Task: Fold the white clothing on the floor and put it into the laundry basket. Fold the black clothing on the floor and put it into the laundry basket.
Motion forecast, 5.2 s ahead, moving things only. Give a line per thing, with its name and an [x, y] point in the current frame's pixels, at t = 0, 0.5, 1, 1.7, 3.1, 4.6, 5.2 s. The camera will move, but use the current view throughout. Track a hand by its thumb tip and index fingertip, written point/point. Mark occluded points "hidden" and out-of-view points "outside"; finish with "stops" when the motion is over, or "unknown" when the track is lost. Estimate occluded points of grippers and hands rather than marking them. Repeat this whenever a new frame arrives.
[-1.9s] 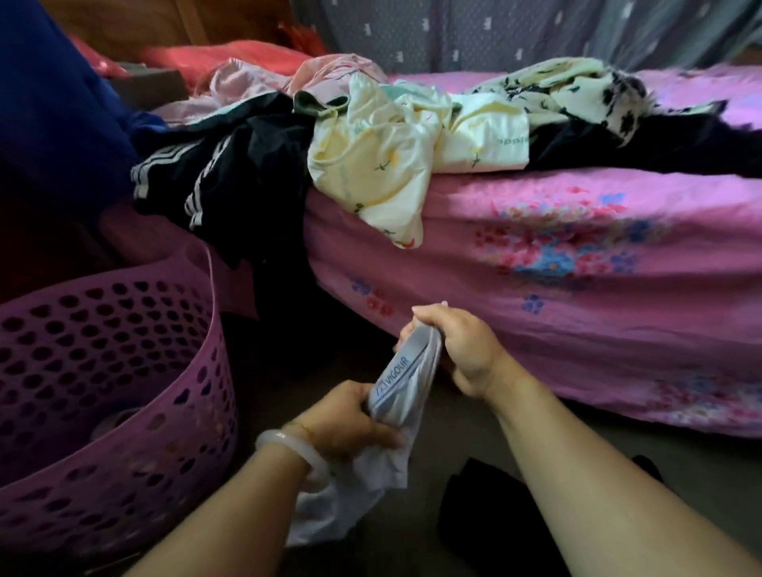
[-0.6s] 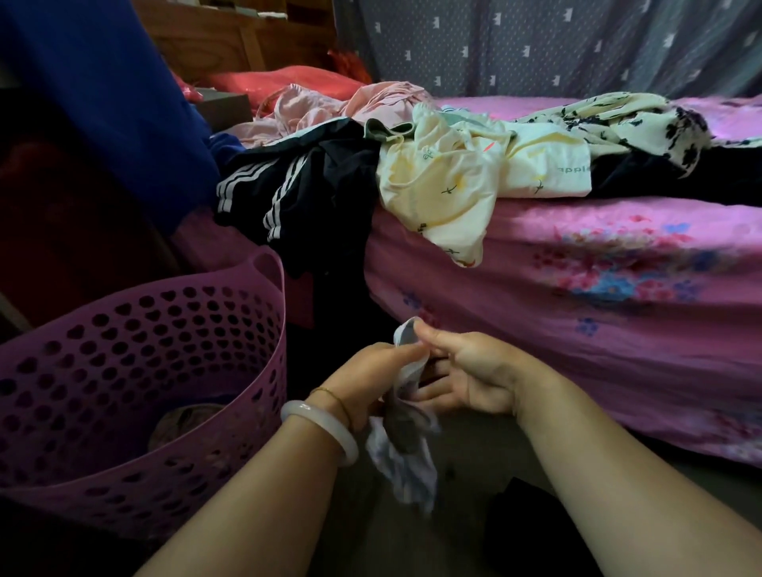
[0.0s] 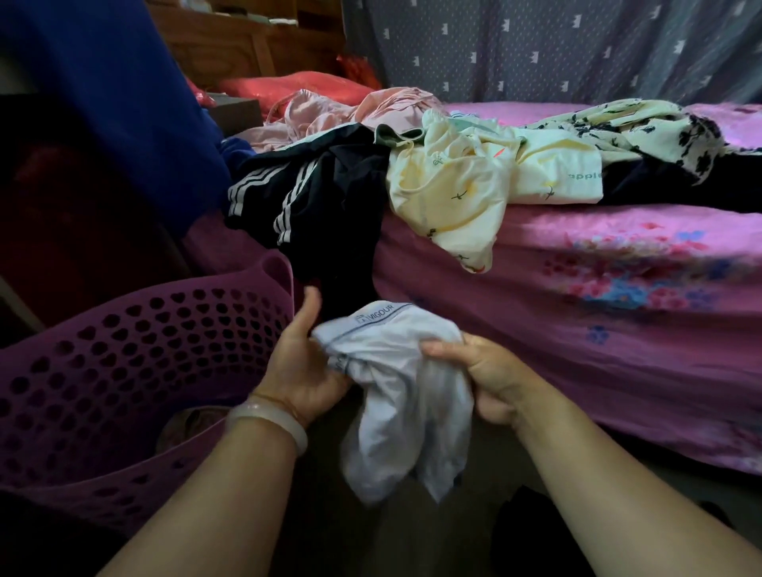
white underwear with lettered waistband: [400, 393] [384, 373] [258, 305] hidden [202, 413] stops
black pants: [532, 535] [532, 535] hidden hidden [489, 409] [457, 432] [460, 418]
left hand: [330, 291]/[395, 325] [359, 355]/[323, 301] [191, 285]/[188, 290] [263, 306]/[254, 285] [400, 374]/[433, 397] [413, 351]/[395, 340] [428, 317]/[437, 326]
right hand: [418, 353]/[408, 344] [393, 357]/[425, 305] [291, 279]/[300, 287] [366, 307]/[356, 295] [518, 336]/[535, 350] [516, 358]/[491, 341] [454, 312]/[446, 323]

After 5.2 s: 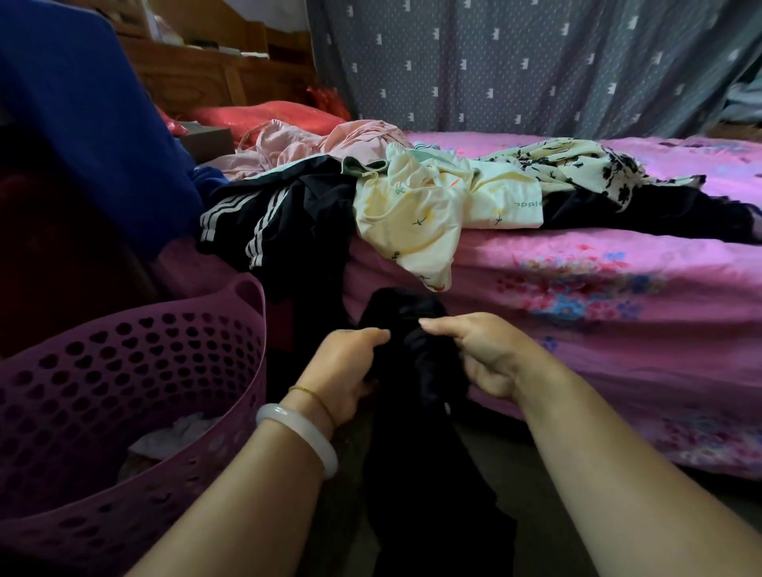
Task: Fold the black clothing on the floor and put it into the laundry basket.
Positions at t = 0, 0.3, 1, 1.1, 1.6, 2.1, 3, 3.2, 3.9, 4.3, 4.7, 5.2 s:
black pants: [419, 422] [406, 406] [394, 387] [395, 388] [402, 365] [380, 415] [369, 419] [390, 400] [376, 345] [370, 328] [206, 323] [190, 483]
left hand: [391, 332]/[400, 340] [362, 365]/[404, 325] [338, 320]/[350, 352] [341, 312]/[354, 343] [392, 343]/[344, 270] [389, 322]/[382, 309] [376, 360]/[390, 336] [369, 384]/[362, 331] [322, 358]/[345, 353] [303, 343]/[319, 314] [117, 291]/[136, 314] [128, 384]/[120, 390]
right hand: [413, 327]/[407, 338] [409, 360]/[400, 302] [460, 292]/[427, 247] [441, 307]/[420, 264] [410, 306]/[392, 276] [397, 325]/[372, 333] [378, 378]/[380, 370] [403, 349]/[402, 342] [415, 293]/[390, 297] [405, 315]/[387, 316] [215, 301]/[202, 295] [197, 371]/[200, 369]

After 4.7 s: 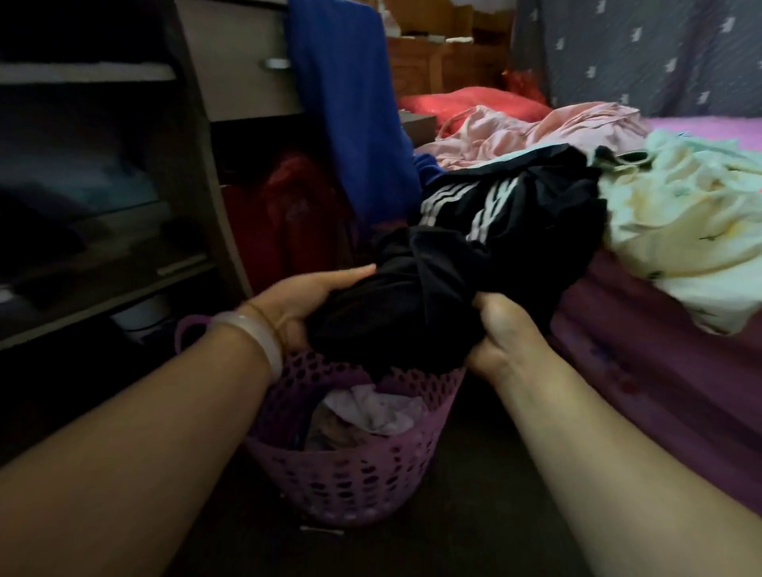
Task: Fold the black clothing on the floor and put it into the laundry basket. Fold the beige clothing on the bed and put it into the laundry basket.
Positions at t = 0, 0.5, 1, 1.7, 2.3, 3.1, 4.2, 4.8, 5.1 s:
black pants: [399, 307] [355, 447] [355, 447] hidden hidden hidden hidden hidden hidden
beige apple-print pants: [688, 224] [688, 224] [688, 224] [688, 224] [711, 227] [680, 41] outside outside outside
left hand: [375, 271]/[391, 297] [343, 352]/[332, 353] [439, 218]/[444, 210] outside [686, 121]/[669, 135] outside outside outside outside
right hand: [448, 295]/[430, 286] [403, 356]/[401, 354] [463, 194]/[452, 190] outside [746, 80]/[724, 93] outside outside unknown

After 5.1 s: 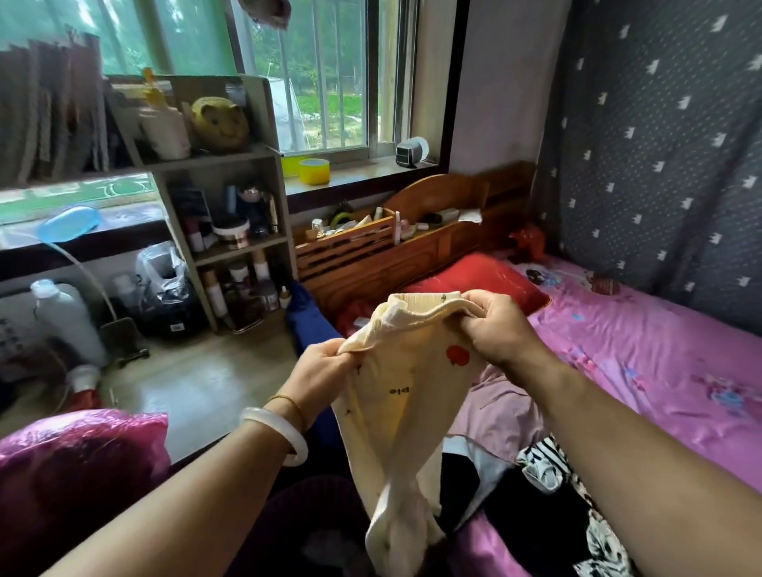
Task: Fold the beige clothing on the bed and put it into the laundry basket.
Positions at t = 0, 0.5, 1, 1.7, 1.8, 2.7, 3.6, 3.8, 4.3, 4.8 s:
beige apple-print pants: [402, 410] [421, 430] [434, 417] [474, 444] [474, 442] [464, 503] [413, 466] [383, 458] [375, 484] [346, 526]
left hand: [365, 348]/[372, 359] [355, 370]/[355, 391] [405, 421]/[420, 443] [427, 457]/[437, 454] [429, 461]/[439, 463] [466, 452]/[429, 394] [398, 418]/[372, 456] [363, 417]/[386, 446] [352, 444]/[357, 435] [297, 472]/[285, 467]
right hand: [450, 318]/[441, 314] [437, 322]/[427, 326] [448, 309]/[423, 318] [514, 330]/[488, 344] [530, 333]/[505, 339] [489, 420]/[491, 415] [442, 398]/[430, 393] [410, 382]/[394, 383] [388, 424]/[376, 427] [367, 460]/[372, 445]

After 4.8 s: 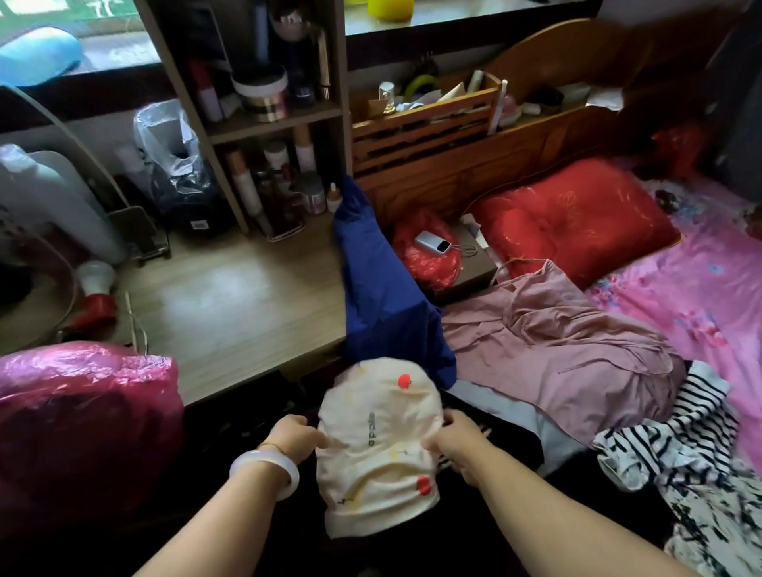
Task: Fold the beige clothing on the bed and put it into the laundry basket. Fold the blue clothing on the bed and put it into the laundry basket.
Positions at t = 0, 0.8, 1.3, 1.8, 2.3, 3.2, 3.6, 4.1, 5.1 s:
beige apple-print pants: [379, 446] [372, 471] stops
blue sweatshirt: [383, 303] [383, 303] [432, 315] [592, 428] [640, 461] [590, 461] [623, 478] [627, 442] [489, 385]
left hand: [332, 445]/[319, 427] [388, 319]/[368, 300] [469, 321]/[476, 317] [580, 366]/[573, 331] [643, 398]/[661, 382] [578, 391]/[556, 403] [635, 434]/[674, 401] [629, 490]/[615, 421] [445, 359]/[500, 401]
right hand: [421, 448]/[426, 420] [419, 340]/[417, 324] [464, 317]/[458, 303] [647, 349]/[638, 355] outside/[749, 383] [698, 362]/[693, 375] [662, 430]/[613, 370] [676, 324]/[642, 302] [506, 335]/[490, 337]

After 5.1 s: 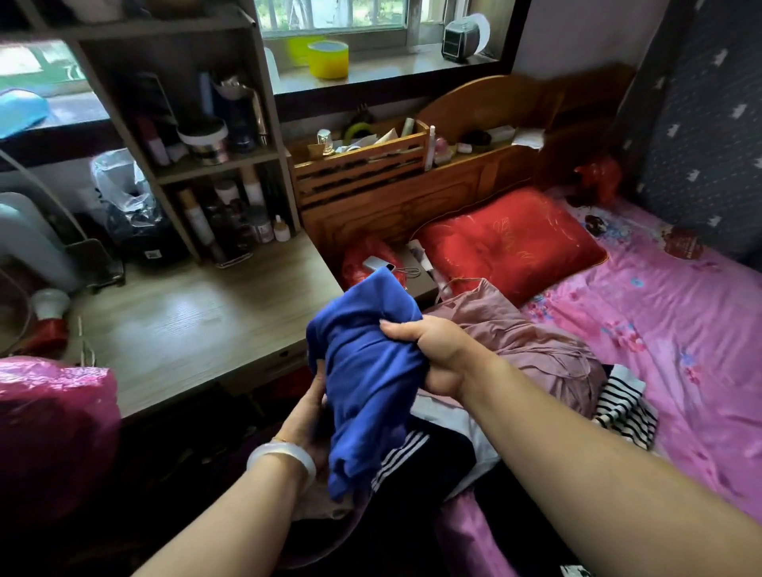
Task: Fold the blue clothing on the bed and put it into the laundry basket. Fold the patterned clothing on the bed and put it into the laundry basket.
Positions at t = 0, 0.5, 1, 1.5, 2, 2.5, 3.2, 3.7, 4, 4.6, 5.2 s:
blue sweatshirt: [367, 375] [333, 398] [276, 422] [279, 467] hidden hidden hidden hidden hidden hidden hidden
cream top with black floral pattern: [576, 570] [576, 570] [576, 570] [576, 570] [576, 570] outside outside outside outside outside outside
left hand: [336, 356]/[380, 389] [305, 386]/[329, 382] [249, 404]/[269, 406] [253, 417]/[256, 418] [479, 435]/[483, 427] [649, 529]/[650, 521] [657, 413]/[685, 466] [619, 441]/[622, 430] [593, 437]/[575, 414] [536, 303]/[539, 298] [529, 339]/[553, 357]
right hand: [376, 331]/[365, 333] [376, 356]/[366, 364] [308, 393]/[305, 391] [359, 426]/[358, 423] [530, 477]/[534, 469] outside [682, 510]/[667, 478] [634, 381]/[601, 388] [620, 388]/[607, 371] [537, 383]/[529, 375] [602, 238]/[561, 258]

